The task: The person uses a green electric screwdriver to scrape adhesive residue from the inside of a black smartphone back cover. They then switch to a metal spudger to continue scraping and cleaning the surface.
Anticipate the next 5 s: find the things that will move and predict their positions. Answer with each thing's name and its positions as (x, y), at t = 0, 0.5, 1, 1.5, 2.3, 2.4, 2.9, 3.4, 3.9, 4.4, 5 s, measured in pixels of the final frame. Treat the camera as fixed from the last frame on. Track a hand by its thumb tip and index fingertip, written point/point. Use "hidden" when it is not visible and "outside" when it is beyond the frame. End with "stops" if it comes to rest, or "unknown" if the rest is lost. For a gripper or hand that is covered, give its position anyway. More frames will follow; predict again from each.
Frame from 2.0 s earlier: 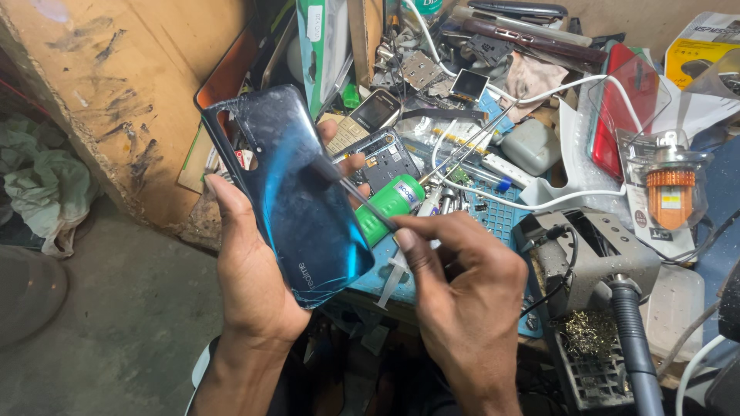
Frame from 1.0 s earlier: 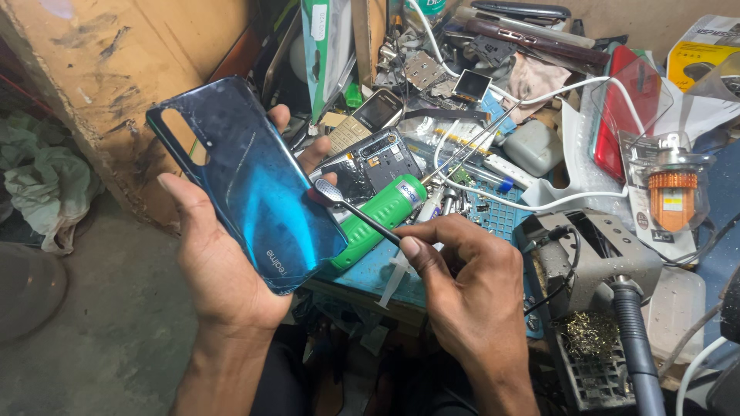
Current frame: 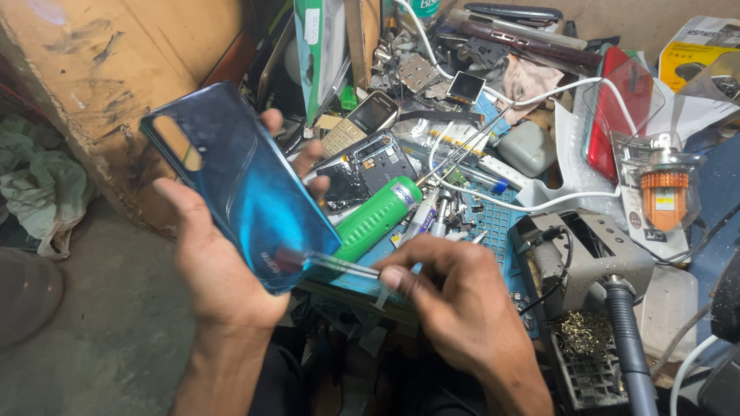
blue and black phone back cover: (240, 187) (337, 217) (365, 231) (363, 233) (338, 222) (337, 221) (319, 215) (309, 210) (377, 207) (383, 231) (354, 251)
black toothbrush with red bristles: (353, 268) (388, 216) (403, 202) (421, 193) (403, 213) (418, 206) (379, 243) (386, 220) (436, 209) (456, 207) (420, 216)
left hand: (153, 177)/(241, 109) (262, 188)/(356, 151) (306, 203)/(397, 193) (305, 201)/(395, 190) (277, 194)/(373, 170) (276, 187)/(372, 170) (256, 188)/(351, 160) (221, 193)/(330, 162) (355, 210)/(349, 141) (264, 179)/(271, 167) (288, 192)/(373, 166)
right hand: (386, 277)/(383, 274) (413, 232)/(403, 223) (421, 231)/(418, 227) (440, 220)/(432, 223) (424, 231)/(418, 230) (437, 224)/(432, 225) (401, 257)/(397, 256) (411, 234)/(400, 237) (374, 239)/(387, 214) (394, 238)/(393, 228) (373, 249)/(366, 234)

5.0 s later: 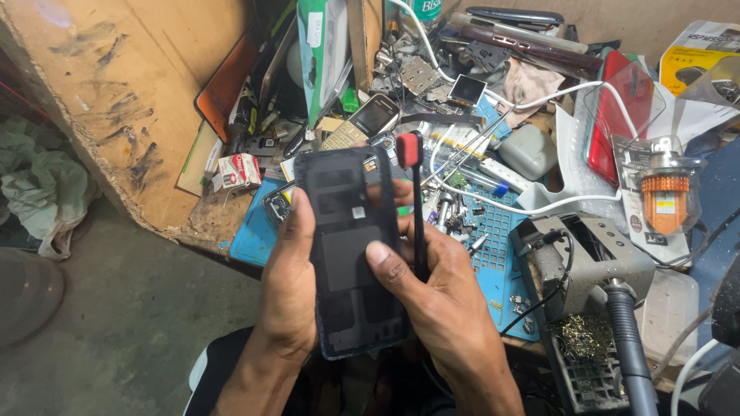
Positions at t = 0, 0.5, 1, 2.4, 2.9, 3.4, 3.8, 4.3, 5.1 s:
blue and black phone back cover: (351, 251) (334, 244) (311, 237) (336, 247) (331, 264) (349, 284) (340, 283) (313, 268) (303, 200)
black toothbrush with red bristles: (417, 217) (404, 209) (371, 244) (366, 225) (355, 263) (367, 321) (363, 318) (358, 284) (350, 215)
left hand: (286, 192)/(371, 167) (261, 193)/(350, 154) (226, 187)/(312, 140) (258, 197)/(355, 174) (253, 214)/(360, 187) (273, 237)/(364, 184) (259, 241)/(355, 179) (225, 218)/(343, 182) (220, 146)/(308, 99)
right hand: (371, 249)/(364, 235) (407, 228)/(403, 206) (385, 269)/(377, 244) (373, 244)/(366, 216) (374, 299)/(359, 251) (392, 378)/(379, 310) (389, 378)/(375, 311) (382, 327)/(370, 275) (363, 257)/(362, 210)

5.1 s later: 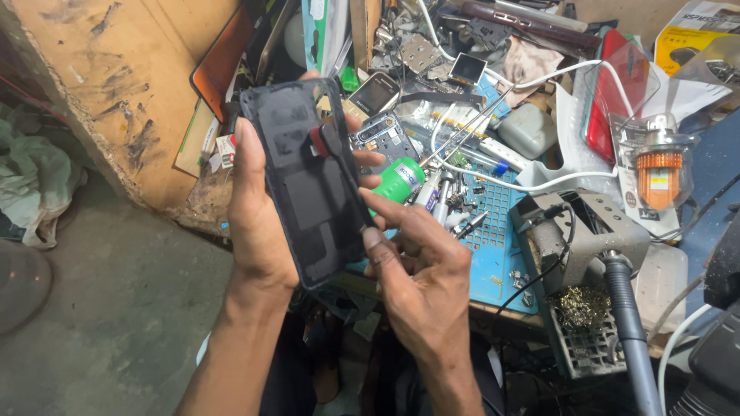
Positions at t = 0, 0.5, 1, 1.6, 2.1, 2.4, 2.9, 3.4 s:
blue and black phone back cover: (310, 181) (323, 171) (231, 162) (279, 195) (289, 206) (288, 209) (282, 215) (261, 210)
black toothbrush with red bristles: (356, 196) (382, 190) (406, 149) (437, 97) (431, 43) (423, 59) stops
green electric screwdriver: (397, 185) (397, 185) (397, 185) (397, 185) (397, 185) (397, 185) (397, 185) (343, 203)
left hand: (230, 127)/(313, 82) (260, 110)/(335, 74) (119, 107)/(201, 61) (185, 140)/(269, 94) (200, 150)/(286, 109) (206, 153)/(283, 114) (199, 160)/(279, 125) (173, 162)/(240, 122)
right hand: (368, 238)/(366, 192) (382, 229)/(388, 190) (372, 261)/(368, 228) (405, 152)/(438, 104) (414, 107)/(421, 37) (451, 131)/(450, 75) (392, 225)/(349, 195) (378, 213)/(354, 177)

